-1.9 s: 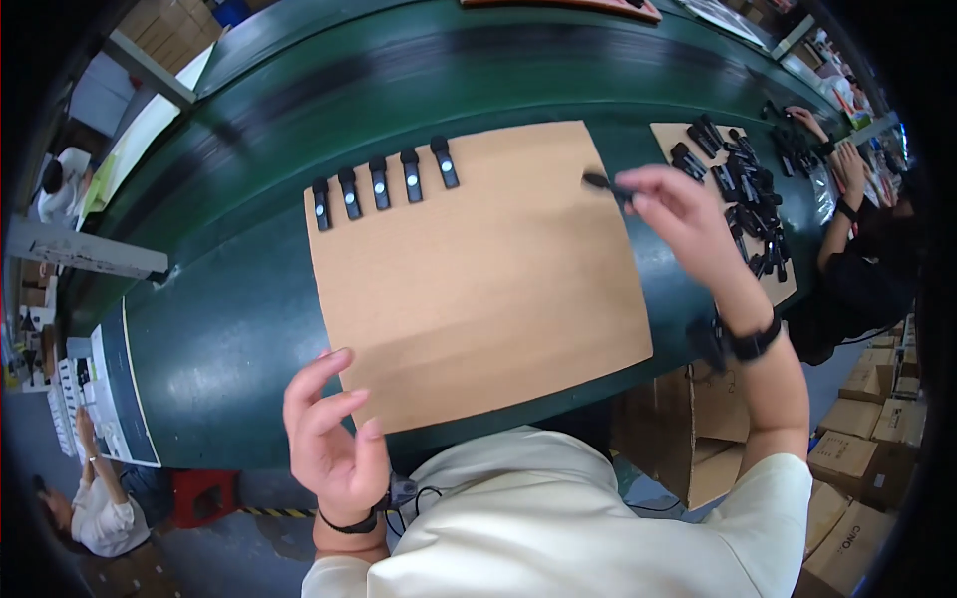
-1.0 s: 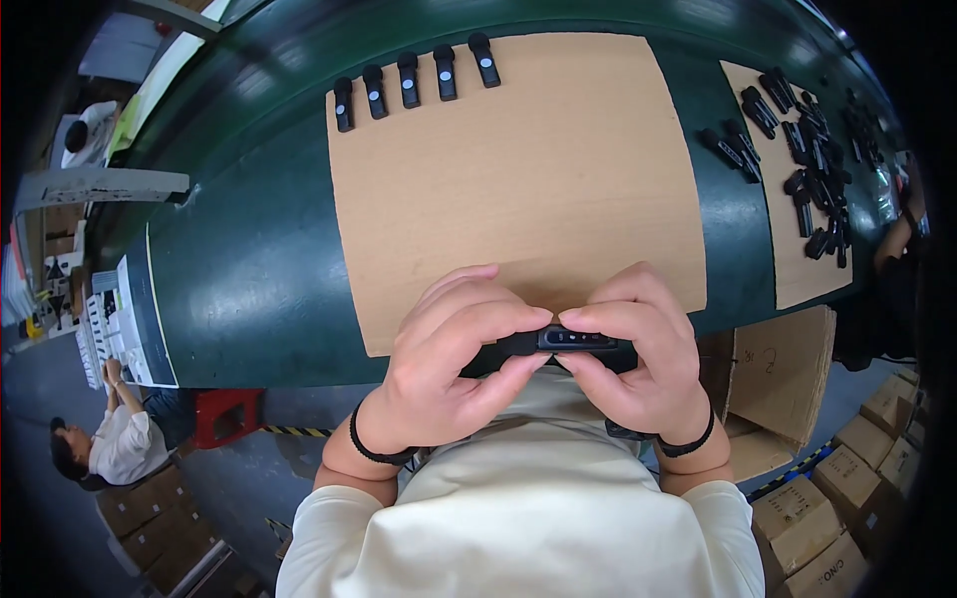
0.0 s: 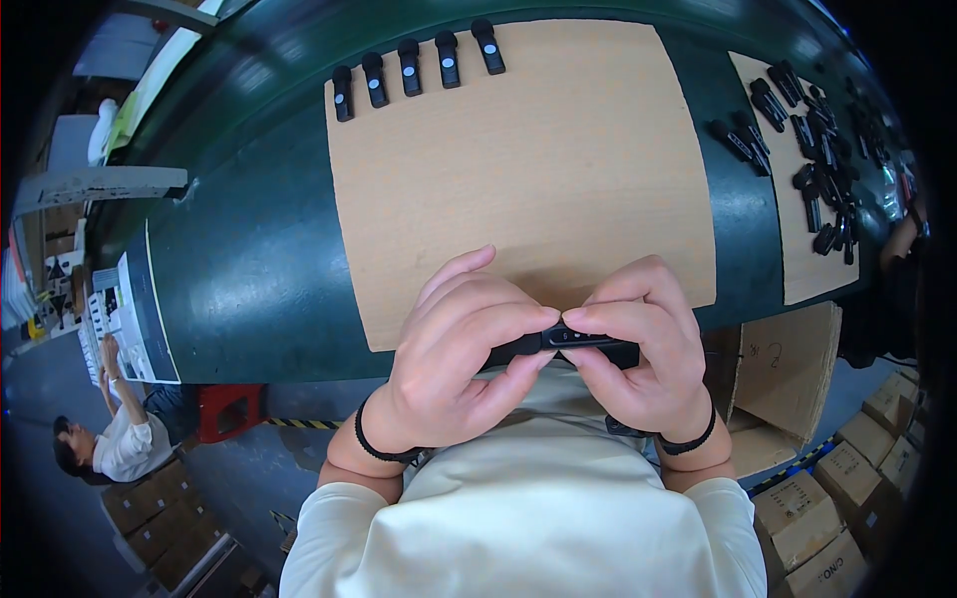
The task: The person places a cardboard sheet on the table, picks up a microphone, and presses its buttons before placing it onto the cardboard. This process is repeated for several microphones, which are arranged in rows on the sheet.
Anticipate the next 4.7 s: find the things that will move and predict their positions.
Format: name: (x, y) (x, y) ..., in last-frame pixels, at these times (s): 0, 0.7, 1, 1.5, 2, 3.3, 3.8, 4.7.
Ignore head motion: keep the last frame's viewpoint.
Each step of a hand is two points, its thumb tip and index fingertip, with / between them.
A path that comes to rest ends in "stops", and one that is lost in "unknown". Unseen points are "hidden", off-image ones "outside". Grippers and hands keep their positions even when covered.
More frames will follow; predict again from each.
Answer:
black clip-on microphone: (559, 338) (572, 347) (565, 341) (613, 168) (537, 73) (529, 39) stops
black clip-on microphone: (728, 139) (728, 139) (728, 139) (728, 139) hidden (731, 145) (675, 275) (570, 341)
left hand: (538, 348)/(551, 314) (547, 350)/(548, 315) (546, 344)/(547, 313) (401, 294)/(380, 254) (387, 266)/(351, 204) (423, 302)/(412, 257) (531, 343)/(530, 283) (545, 356)/(552, 308)
right hand: (567, 347)/(571, 318) (573, 356)/(581, 323) (565, 358)/(571, 324) (631, 192)/(624, 156) (574, 108)/(554, 88) (741, 163)/(746, 147) (710, 302)/(702, 263) (575, 352)/(589, 313)

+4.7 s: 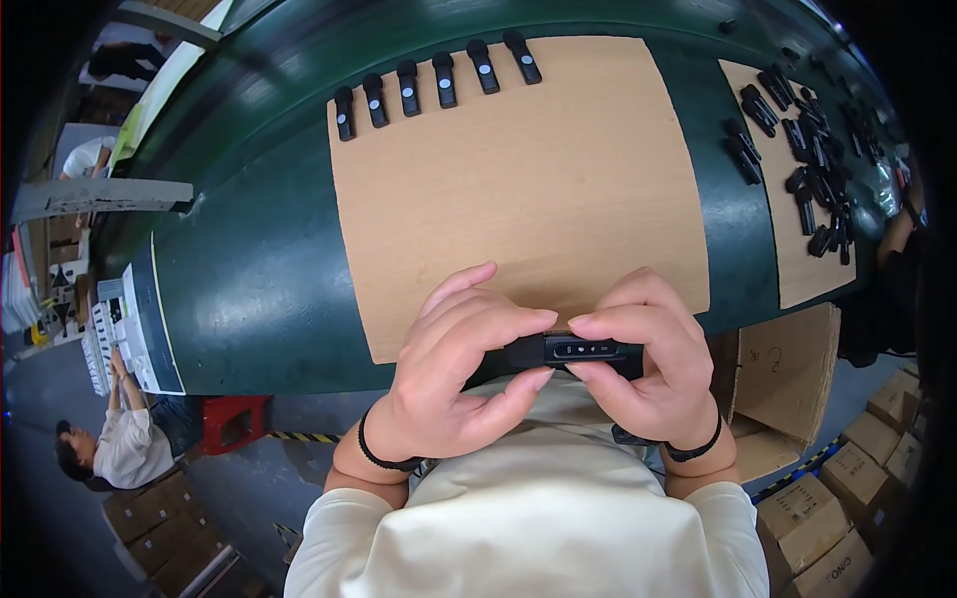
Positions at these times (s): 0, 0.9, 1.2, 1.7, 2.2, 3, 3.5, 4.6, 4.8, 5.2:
black clip-on microphone: (565, 350) (560, 354) (570, 357) (589, 317) (577, 61) (558, 55) stops
black clip-on microphone: (728, 27) (728, 27) (728, 27) (728, 27) (728, 27) (728, 27) (615, 3) (584, 367) (577, 369) (569, 365)
left hand: (541, 365)/(546, 318) (545, 365)/(538, 329) (546, 366)/(546, 330) (533, 348)/(540, 306) (387, 308)/(370, 305) (353, 299)/(338, 298) (391, 327)/(368, 320) (553, 383)/(558, 336) (547, 378)/(554, 343) (545, 377)/(552, 342)
right hand: (570, 361)/(581, 322) (569, 360)/(571, 329) (575, 369)/(581, 339) (618, 339)/(605, 303) (610, 88)/(596, 71) (599, 77)/(584, 50) (629, 14)/outside (581, 369)/(587, 337) (577, 372)/(582, 340) (571, 373)/(574, 344)

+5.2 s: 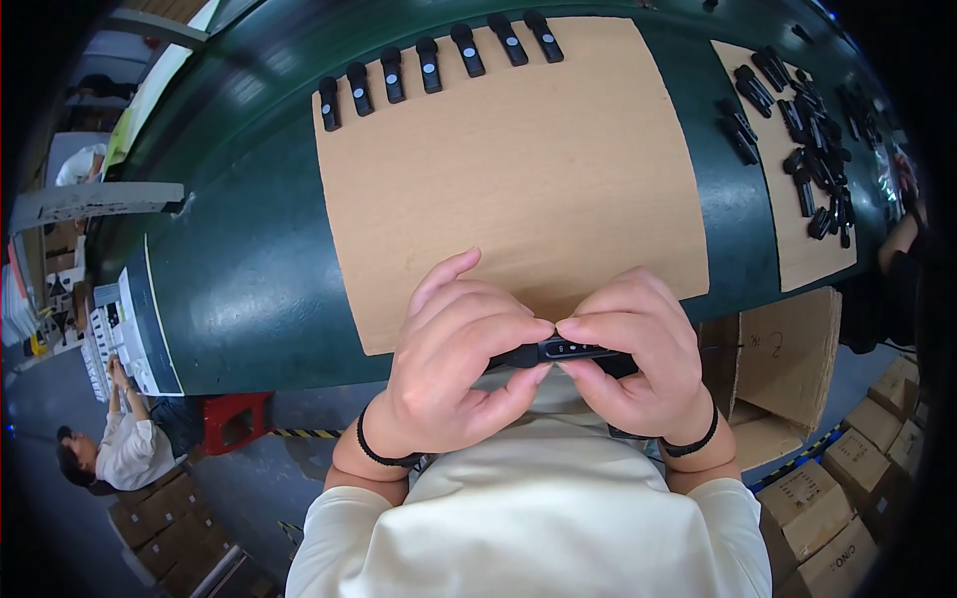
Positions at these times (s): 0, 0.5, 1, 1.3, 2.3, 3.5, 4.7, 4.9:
black clip-on microphone: (559, 350) (551, 345) (567, 350) (655, 127) (573, 28) stops
black clip-on microphone: outside outside outside outside outside (686, 40) (559, 343) (557, 341)
left hand: (538, 363)/(543, 327) (537, 357)/(534, 320) (544, 350)/(542, 316) (415, 309)/(399, 279) unknown
right hand: (565, 359)/(566, 329) (567, 352)/(566, 329) (583, 356)/(576, 331) (683, 172)/(674, 133) (606, 58)/(596, 38) (709, 59)/(692, 40) (562, 344)/(575, 314) (560, 343)/(570, 313)

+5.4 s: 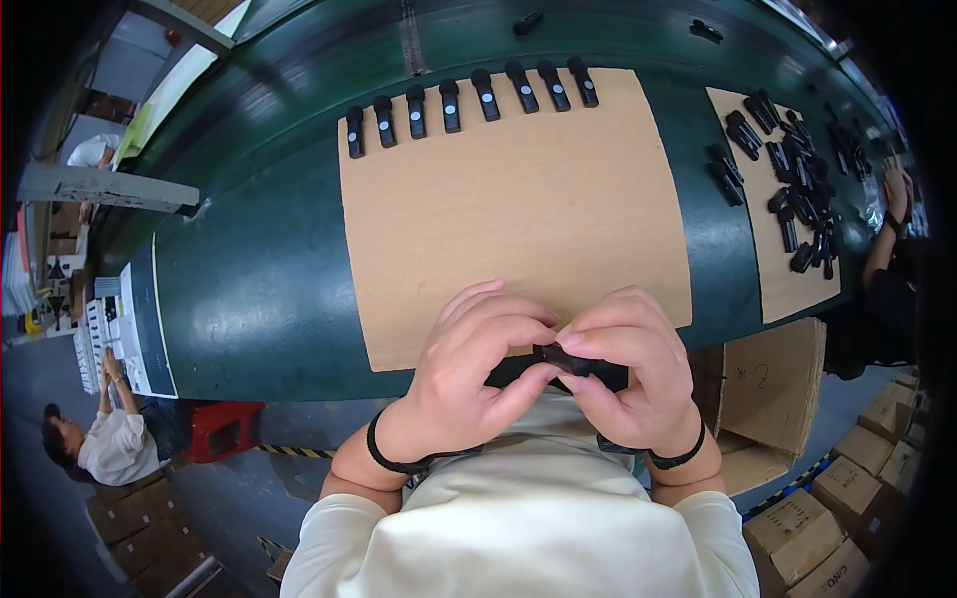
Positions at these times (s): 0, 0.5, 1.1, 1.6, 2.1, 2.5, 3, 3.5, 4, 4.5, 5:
black clip-on microphone: (562, 359) (651, 225) (625, 112) (614, 80) stops
black clip-on microphone: (528, 24) (528, 24) (528, 24) (528, 24) (528, 24) (528, 24) (374, 30) (318, 56) (487, 343) (514, 367) (499, 367)
black clip-on microphone: (706, 31) (706, 31) (706, 31) (706, 31) (706, 31) (706, 31) (617, 6) (672, 20) (561, 349) (585, 381) (590, 381)
left hand: (544, 366)/(545, 331) (452, 339)/(442, 309) (307, 309)/(300, 298) (284, 241)/(282, 234) (297, 128)/(294, 126) (315, 105)/(312, 102) (385, 65)/(372, 63) (344, 77)/(341, 73) (430, 362)/(430, 323) (498, 383)/(487, 344) (509, 377)/(507, 342)
right hand: (568, 368)/(570, 345) (666, 260)/(661, 227) (644, 146)/(642, 133) (632, 114)/(628, 99) (660, 101)/(650, 81) (662, 71)/(653, 54) (650, 29)/(643, 10) (715, 65)/(702, 43) (552, 358)/(555, 292) (527, 379)/(528, 340) (535, 367)/(525, 342)

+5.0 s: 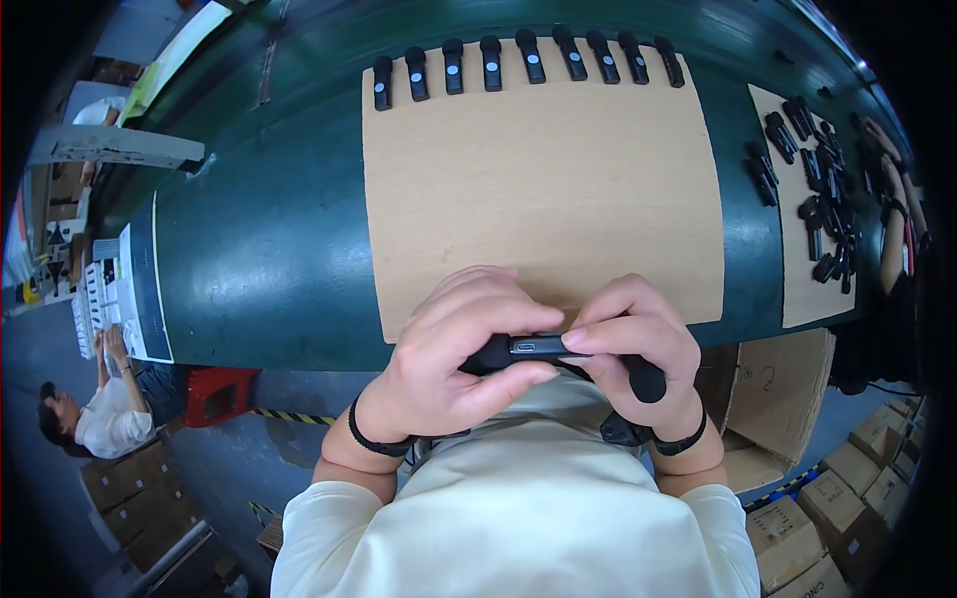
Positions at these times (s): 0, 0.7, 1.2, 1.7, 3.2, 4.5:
black clip-on microphone: (531, 348) (412, 268) (350, 137) (371, 151) (387, 139) (387, 139)
black clip-on microphone: (643, 375) (567, 309) (547, 304) (531, 279) (510, 315) (522, 328)
left hand: (543, 361)/(549, 324) (424, 287)/(422, 261) (364, 167)/(361, 147) (381, 192)/(380, 162) (502, 337)/(506, 300) (512, 336)/(517, 297)
right hand: (571, 352)/(569, 325) (564, 317)/(556, 277) (572, 340)/(552, 296) (564, 324)/(547, 278) (532, 336)/(532, 295) (538, 345)/(542, 328)

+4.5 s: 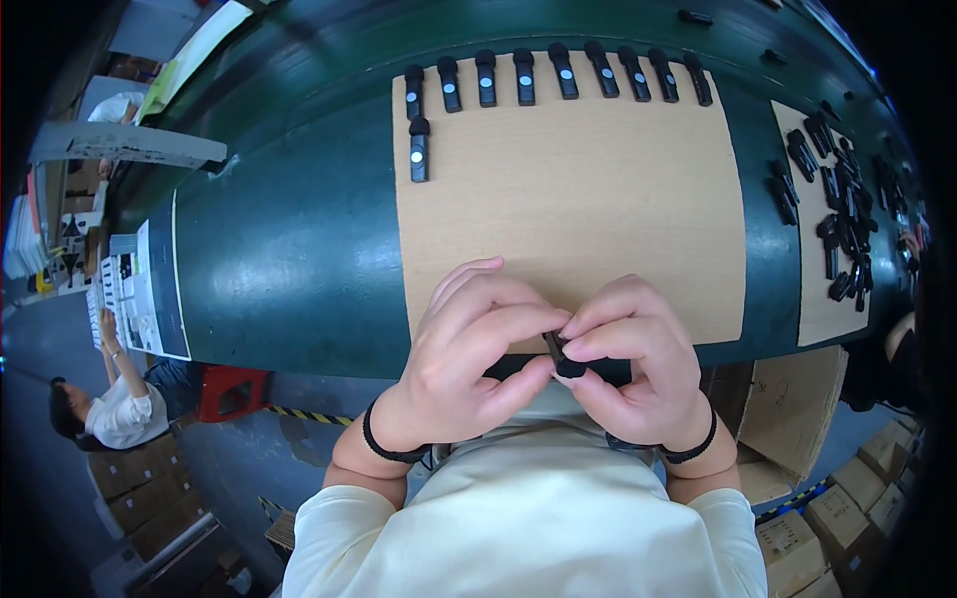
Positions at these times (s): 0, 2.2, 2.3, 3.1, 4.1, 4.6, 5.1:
black clip-on microphone: (564, 354) (462, 140) stops
black clip-on microphone: (695, 18) (695, 18) (695, 18) (577, 1) (577, 263) (569, 354) (555, 352)
black clip-on microphone: (773, 57) (773, 57) (773, 57) outside (741, 291) (663, 378) (659, 386)
left hand: (545, 354)/(553, 318) (338, 61)/(338, 33) (345, 40)/(347, 15) outside (531, 267)/(537, 214) (554, 379)/(548, 335) (562, 373)/(556, 330)
right hand: (570, 364)/(578, 350) (769, 103)/(766, 85) (773, 98)/(770, 81) (708, 40)/(694, 26) (671, 331)/(681, 230) (589, 380)/(600, 340) (586, 368)/(594, 346)

